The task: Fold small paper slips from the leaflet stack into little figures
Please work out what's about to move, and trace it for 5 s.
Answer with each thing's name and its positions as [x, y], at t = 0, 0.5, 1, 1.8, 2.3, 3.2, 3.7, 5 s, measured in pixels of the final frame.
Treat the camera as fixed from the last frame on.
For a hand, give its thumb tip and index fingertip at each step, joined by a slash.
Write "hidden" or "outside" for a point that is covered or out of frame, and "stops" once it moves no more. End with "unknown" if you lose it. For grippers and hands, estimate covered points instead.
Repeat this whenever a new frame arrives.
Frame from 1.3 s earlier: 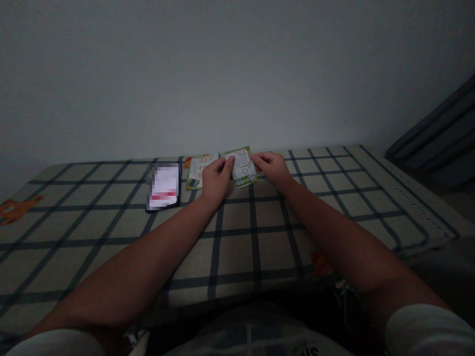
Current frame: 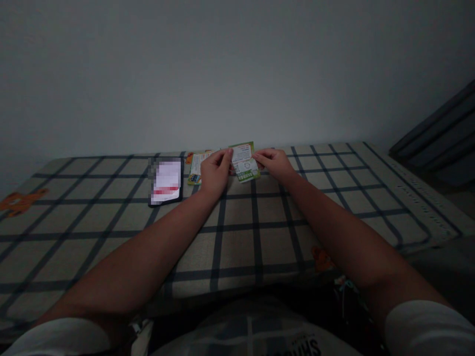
green and white paper slip: [244, 162] [244, 164] [245, 163] [250, 155] [247, 153] [248, 150] [246, 149] [244, 157]
left hand: [232, 149]/[236, 156] [228, 153]/[232, 161] [230, 150]/[233, 155] [242, 156]/[243, 159] [238, 155]/[238, 160] [239, 156]/[238, 162] [235, 156]/[234, 161] [233, 154]/[235, 159]

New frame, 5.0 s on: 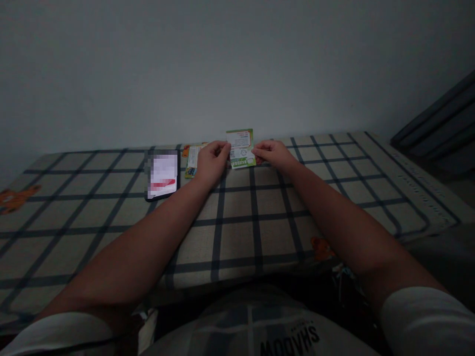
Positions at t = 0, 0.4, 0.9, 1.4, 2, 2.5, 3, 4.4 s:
left hand: [230, 146]/[232, 150] [231, 146]/[232, 151] [238, 152]/[236, 162] [241, 151]/[240, 154] [233, 149]/[235, 148] [233, 142]/[237, 150] [238, 147]/[239, 154] [239, 151]/[238, 151]
right hand: [249, 151]/[252, 154] [250, 144]/[252, 149] [252, 145]/[253, 148] [253, 147]/[254, 148] [252, 152]/[253, 144] [251, 146]/[257, 148] [248, 148]/[257, 151] [249, 146]/[252, 150]

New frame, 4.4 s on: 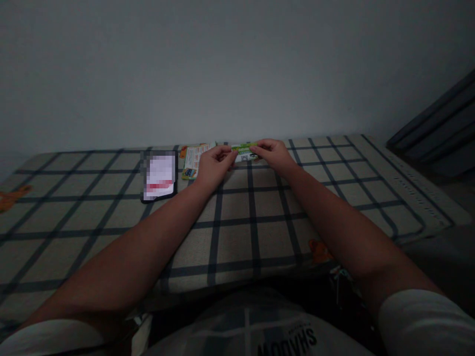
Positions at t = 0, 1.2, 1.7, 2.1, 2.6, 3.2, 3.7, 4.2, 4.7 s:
green and white paper slip: [244, 152] [247, 154] [247, 153] [245, 155] [244, 148] [243, 145] [241, 149] [241, 146] [242, 141]
left hand: [237, 152]/[236, 153] [239, 155]/[237, 158] [238, 154]/[236, 159] [246, 161]/[237, 172] [241, 155]/[237, 167] [244, 153]/[240, 165] [246, 159]/[239, 169] [243, 156]/[239, 165] [245, 153]/[239, 165]
right hand: [247, 148]/[250, 151] [250, 149]/[252, 150] [250, 149]/[253, 153] [249, 150]/[251, 152] [254, 134]/[250, 148] [243, 151]/[250, 158] [242, 154]/[249, 161] [242, 155]/[249, 158] [244, 150]/[248, 153]

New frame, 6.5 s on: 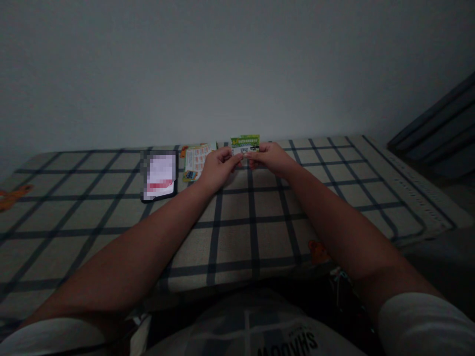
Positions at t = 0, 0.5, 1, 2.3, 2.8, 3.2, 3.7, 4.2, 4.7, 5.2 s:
green and white paper slip: [245, 145] [245, 145] [243, 143] [240, 151] [243, 145] [243, 143] [241, 150] [241, 145] [231, 146] [233, 146]
left hand: [243, 155]/[238, 165] [244, 155]/[238, 166] [237, 148]/[238, 162] [228, 144]/[227, 161] [233, 144]/[233, 157] [240, 152]/[240, 156] [236, 159]/[235, 148] [240, 153]/[237, 149] [231, 148]/[229, 151] [234, 148]/[233, 151]
right hand: [241, 156]/[248, 157] [244, 155]/[251, 161] [246, 149]/[252, 156] [245, 155]/[250, 160] [249, 149]/[255, 151] [250, 147]/[255, 148] [248, 147]/[246, 140] [249, 148]/[253, 130] [249, 155]/[240, 151] [244, 165]/[238, 160]

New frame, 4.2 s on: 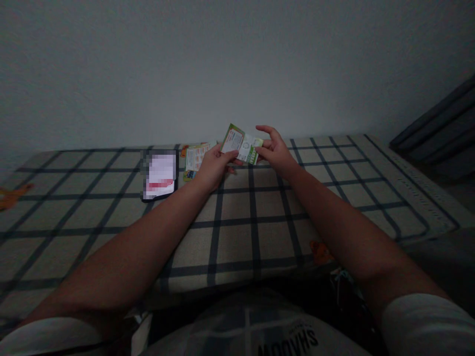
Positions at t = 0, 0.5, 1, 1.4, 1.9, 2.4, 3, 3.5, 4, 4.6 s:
green and white paper slip: [242, 144] [232, 145] [233, 146] [239, 143] [240, 142] [240, 140] [241, 141] [241, 141] [242, 140] [238, 145]
left hand: [241, 152]/[238, 148] [231, 147]/[230, 150] [235, 147]/[234, 150] [238, 147]/[240, 150] [247, 154]/[246, 154] [246, 153]/[244, 155] [244, 150]/[243, 153] [245, 152]/[243, 154] [243, 147]/[241, 156] [245, 155]/[242, 158]
right hand: [249, 148]/[254, 129] [250, 154]/[241, 151] [245, 164]/[239, 159] [243, 158]/[245, 158] [245, 147]/[252, 148] [246, 148]/[248, 140] [245, 146]/[251, 151] [245, 146]/[250, 151] [245, 144]/[251, 151] [242, 151]/[248, 155]

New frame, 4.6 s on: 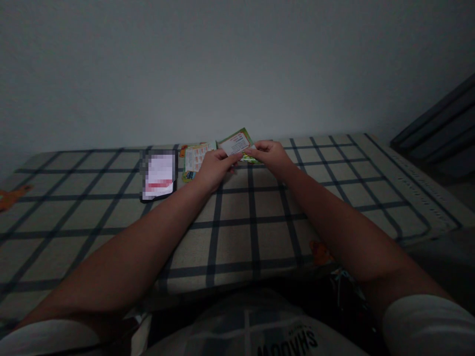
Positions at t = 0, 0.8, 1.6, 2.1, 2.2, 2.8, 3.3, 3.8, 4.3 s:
green and white paper slip: [237, 144] [241, 150] [246, 144] [248, 141] [249, 141] [252, 136] [245, 144] [247, 162] [243, 164]
right hand: [241, 151]/[248, 155] [244, 155]/[249, 160] [245, 150]/[247, 152] [246, 146]/[247, 149] [246, 145]/[248, 149] [249, 141]/[249, 144] [243, 148]/[245, 150] [246, 150]/[245, 149] [244, 152]/[243, 149]

